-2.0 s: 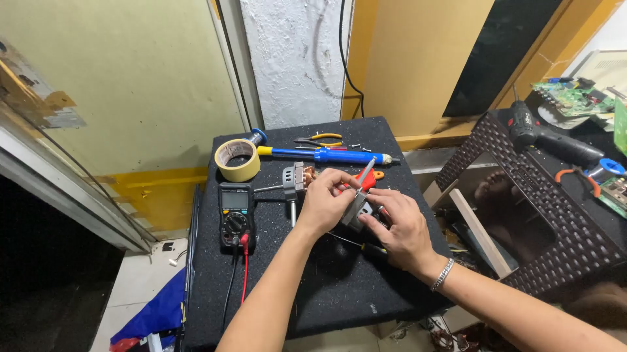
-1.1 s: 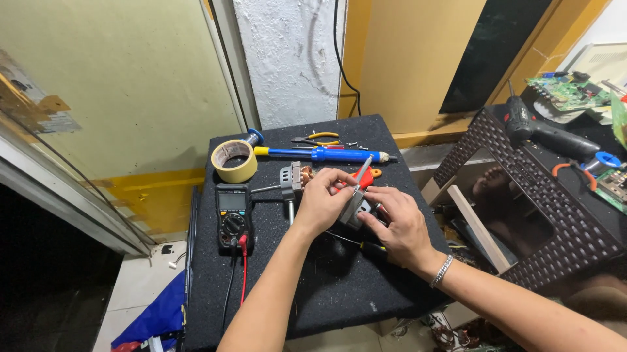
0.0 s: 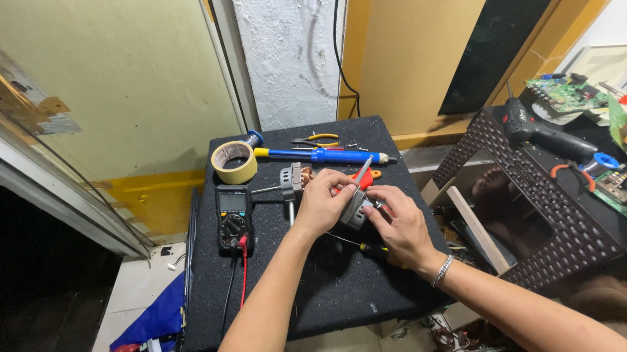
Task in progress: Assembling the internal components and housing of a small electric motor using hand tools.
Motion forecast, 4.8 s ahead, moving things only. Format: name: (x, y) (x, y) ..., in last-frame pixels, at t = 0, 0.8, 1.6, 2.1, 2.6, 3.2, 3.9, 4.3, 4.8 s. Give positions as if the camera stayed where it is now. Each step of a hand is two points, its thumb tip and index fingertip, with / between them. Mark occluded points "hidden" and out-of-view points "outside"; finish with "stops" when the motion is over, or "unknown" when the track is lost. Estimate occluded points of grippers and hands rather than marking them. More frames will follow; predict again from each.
motor stator with copper windings and metal housing: (352, 209) (355, 211) (356, 199) (359, 205) (359, 205) (358, 204) stops
silver motor end cover with side pin: (361, 214) (364, 214) (370, 202) stops
left hand: (351, 190)/(354, 185) (352, 185)/(355, 183) (343, 176)/(349, 165) (353, 180)/(356, 174) (355, 182)/(359, 175) (356, 185)/(360, 174) (351, 184)/(355, 157) (367, 199)/(359, 170) (369, 218)/(355, 172)
right hand: (363, 206)/(366, 192) (370, 198)/(371, 198) (384, 189)/(382, 187) (364, 185)/(367, 184) (365, 182)/(361, 180) (366, 180)/(368, 188) (371, 174)/(370, 195) (379, 150)/(381, 161) (361, 135)/(360, 138)

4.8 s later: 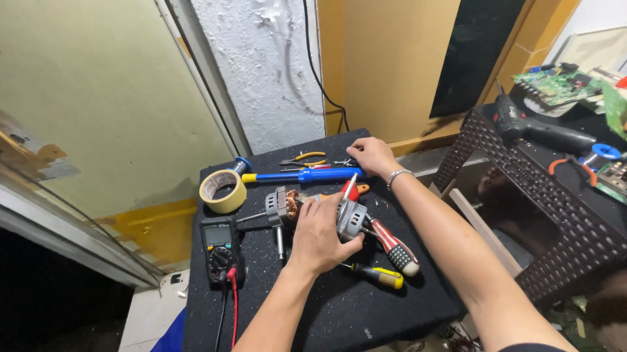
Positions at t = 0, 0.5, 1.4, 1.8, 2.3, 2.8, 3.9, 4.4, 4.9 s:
motor stator with copper windings and metal housing: (347, 219) (337, 216) (350, 243) (349, 241) (351, 233) (345, 232) (343, 242) (350, 235) (347, 235)
silver motor end cover with side pin: (358, 221) (349, 221) (363, 244) (362, 239) (363, 232) stops
motor rotor with steel shaft: hidden (357, 232) (377, 227) (381, 227) (388, 237) (386, 236) (369, 219) (389, 246) (384, 245)
screwdriver with stars-and-stripes handle: (394, 247) (394, 247) (407, 232) (409, 229) (394, 213) (391, 193) (392, 189) (391, 187) (374, 187)
left hand: (361, 237)/(342, 192) (345, 228)/(330, 186) (360, 252)/(354, 209) (359, 266)/(345, 220) (378, 258)/(351, 215) (368, 246)/(347, 215) (342, 232)/(352, 213) (369, 254)/(355, 223) (370, 249)/(350, 218)
right hand: (349, 151)/(350, 153) (374, 195)/(364, 193) (398, 222)/(399, 205) (410, 218)/(407, 199) (398, 223)/(386, 199) (395, 205)/(384, 180) (377, 208)/(378, 191) (379, 201)/(379, 174) (388, 206)/(376, 179)

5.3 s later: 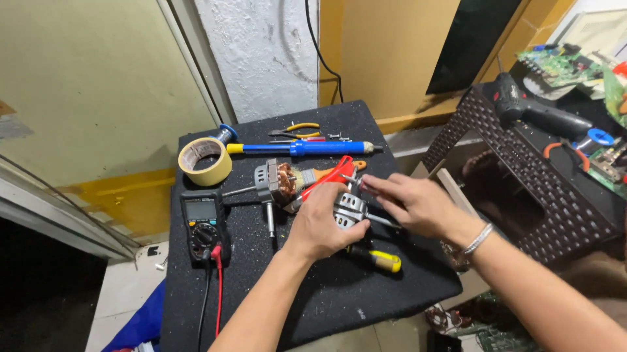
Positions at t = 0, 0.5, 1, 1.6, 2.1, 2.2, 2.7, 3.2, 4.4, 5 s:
motor stator with copper windings and metal housing: (345, 211) (348, 213) (345, 212) (344, 209) (317, 207) (318, 208) (323, 207) (305, 200) (332, 220) (324, 224)
silver motor end cover with side pin: (357, 208) (359, 210) (357, 209) (356, 205) (334, 193) (337, 192) (339, 193) (321, 186) (343, 217) (340, 219)
motor rotor with steel shaft: (380, 220) (384, 222) (378, 219) (381, 218) (351, 175) (353, 175) (357, 170) (338, 164) hidden (363, 203)
screwdriver with stars-and-stripes handle: (366, 187) (371, 167) (364, 189) (371, 188) (357, 203) (370, 202) stops
left hand: (370, 224)/(348, 194) (370, 225)/(350, 194) (369, 222)/(348, 194) (367, 220)/(347, 192) (294, 172)/(322, 173) (297, 172)/(323, 175) (303, 178)/(324, 178) (277, 166)/(304, 170) (362, 245)/(326, 197) (355, 251)/(321, 204)
right hand: (383, 200)/(367, 179) (386, 192)/(368, 157) (382, 206)/(362, 179) (380, 197)/(364, 178) (356, 202)/(355, 188) (371, 175)/(361, 175) (355, 182)/(357, 193) (366, 147)/(369, 148) (356, 185)/(353, 190) (344, 220)/(343, 193)

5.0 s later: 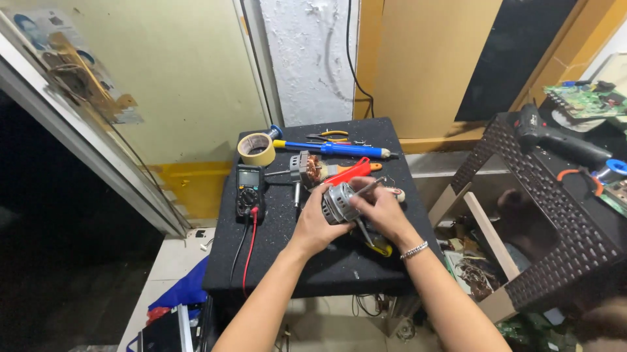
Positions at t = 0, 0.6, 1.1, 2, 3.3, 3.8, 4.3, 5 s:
silver motor end cover with side pin: (346, 200) (356, 186) (401, 173) (300, 216) hidden hidden (259, 248) (228, 235)
motor rotor with steel shaft: (366, 190) (381, 178) (393, 173) (294, 204) hidden hidden (263, 260) (231, 241)
left hand: (354, 228)/(332, 186) (341, 226)/(322, 187) (353, 227)/(328, 192) (288, 224)/(302, 210) unknown
right hand: (348, 200)/(352, 182) (356, 197)/(361, 168) (425, 169)/(409, 158) (314, 214)/(305, 191) (452, 187)/(449, 177) (432, 202)/(424, 187) (415, 215)/(416, 208) (377, 213)/(383, 201)

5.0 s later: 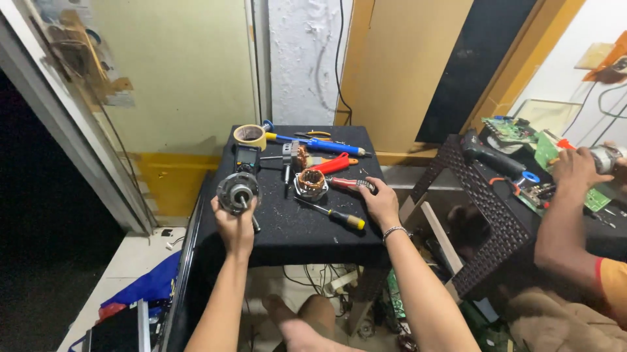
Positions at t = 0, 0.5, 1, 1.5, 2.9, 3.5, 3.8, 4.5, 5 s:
silver motor end cover with side pin: (238, 191) (232, 187) (288, 97) (299, 56) (301, 47) (285, 69) (296, 95) (313, 131) (313, 131)
motor rotor with steel shaft: (240, 197) (228, 196) (284, 101) hidden (338, 83) (389, 43) (381, 48) (351, 56) (286, 64)
left hand: (254, 196)/(229, 190) (244, 204)/(227, 186) (257, 113)/(267, 110) (254, 81)/(260, 76) (295, 47)/(276, 35) (274, 45)/(281, 67) (290, 103)/(286, 94) (311, 64)/(329, 73) (264, 47)/(286, 46)
right hand: (361, 188)/(366, 179) (361, 180)/(365, 175) (330, 93)/(315, 86) (317, 67)/(328, 40) (331, 101)/(336, 75) (384, 45)/(399, 32) (373, 51)/(388, 38) (342, 65)/(353, 49) (344, 64)/(343, 61)

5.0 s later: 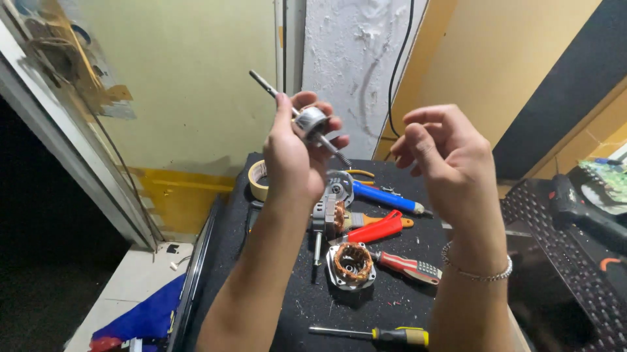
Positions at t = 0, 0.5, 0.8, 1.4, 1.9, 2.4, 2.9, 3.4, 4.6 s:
motor rotor with steel shaft: (310, 123) (321, 144) (326, 153) (345, 160) (348, 164) (343, 165) (343, 165) (346, 149) (350, 148)
red utility knife: (375, 230) (367, 244) (414, 208) (414, 135) (410, 143) (406, 143) (411, 144) (422, 136) (394, 149)
left hand: (279, 99)/(312, 97) (301, 106)/(321, 109) (320, 108)/(327, 109) (354, 127)/(362, 134) (359, 138)/(368, 148) (349, 135)/(364, 141) (353, 140)/(354, 137) (352, 141)/(358, 140) (348, 143)/(359, 140)
right hand: (402, 137)/(399, 128) (382, 250)/(371, 234) (425, 217)/(423, 204) (411, 143)/(402, 125) (403, 142)/(392, 127) (393, 143)/(388, 127) (391, 143)/(389, 132) (406, 136)/(405, 120) (382, 149)/(377, 120)

